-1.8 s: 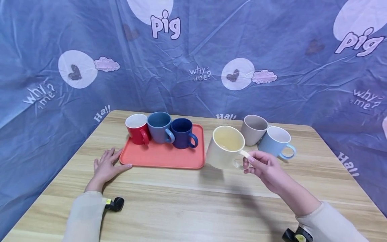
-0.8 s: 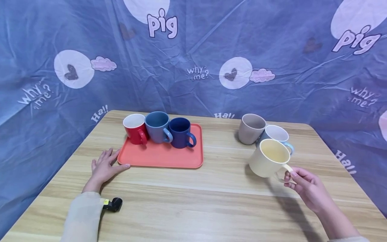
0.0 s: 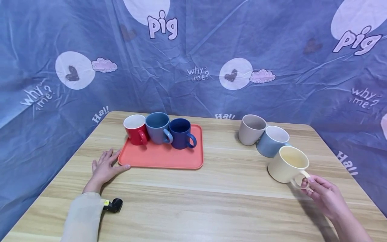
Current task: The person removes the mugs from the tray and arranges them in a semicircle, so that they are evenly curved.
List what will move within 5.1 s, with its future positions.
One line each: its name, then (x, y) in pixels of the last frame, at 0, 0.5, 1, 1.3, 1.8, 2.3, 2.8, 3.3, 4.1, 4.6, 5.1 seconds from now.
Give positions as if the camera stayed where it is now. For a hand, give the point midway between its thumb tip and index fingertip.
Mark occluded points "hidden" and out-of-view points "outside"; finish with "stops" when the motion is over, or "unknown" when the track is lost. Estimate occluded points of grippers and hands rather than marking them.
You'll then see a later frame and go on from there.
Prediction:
right hand: (314, 183) (314, 182) (315, 180) (315, 180) (317, 179) (315, 177) (314, 175) (316, 172) (318, 170) (329, 158) (305, 129)

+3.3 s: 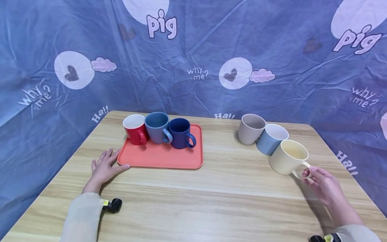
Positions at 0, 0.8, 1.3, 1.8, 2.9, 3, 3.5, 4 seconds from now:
right hand: (315, 172) (318, 170) (329, 157) (305, 129) (215, 126) (211, 127) (195, 134) (193, 137)

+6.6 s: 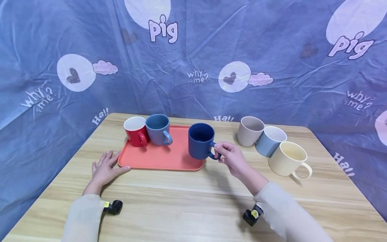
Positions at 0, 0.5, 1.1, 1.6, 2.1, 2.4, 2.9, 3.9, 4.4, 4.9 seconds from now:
navy blue mug: (201, 141) (219, 147) (240, 157) (255, 164) (269, 171) (275, 175) (282, 176) (288, 177) stops
right hand: (219, 149) (239, 156) (264, 169) (281, 179) (296, 187) (302, 191) (308, 193) (314, 195) stops

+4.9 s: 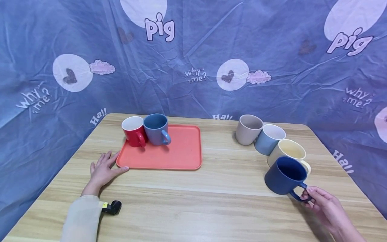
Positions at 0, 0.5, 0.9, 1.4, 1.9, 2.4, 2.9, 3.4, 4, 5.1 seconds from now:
teal blue mug: (156, 129) (156, 129) (156, 129) (156, 129) (156, 129) (156, 129) (156, 129) (156, 129) (158, 131) (165, 140)

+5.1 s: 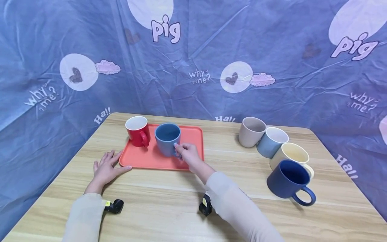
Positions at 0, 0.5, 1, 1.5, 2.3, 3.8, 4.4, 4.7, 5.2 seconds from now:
teal blue mug: (168, 140) (170, 142) (173, 144) (184, 142) (216, 152) (251, 174) (258, 177) (259, 179) (264, 181)
right hand: (177, 149) (181, 151) (187, 151) (200, 151) (235, 163) (274, 192) (282, 198) (285, 200) (291, 204)

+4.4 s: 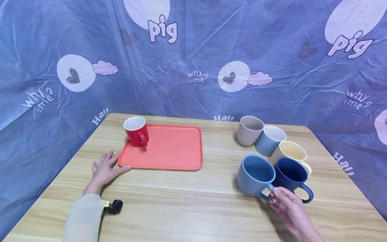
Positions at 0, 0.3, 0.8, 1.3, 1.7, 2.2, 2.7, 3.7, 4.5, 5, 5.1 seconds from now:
teal blue mug: (256, 175) (257, 177) (262, 179) (265, 181) (268, 183) (268, 181) (268, 182) (261, 185) stops
right hand: (280, 195) (283, 198) (289, 201) (293, 204) (297, 205) (297, 205) (295, 202) (295, 169) (213, 133) (180, 124) (174, 125)

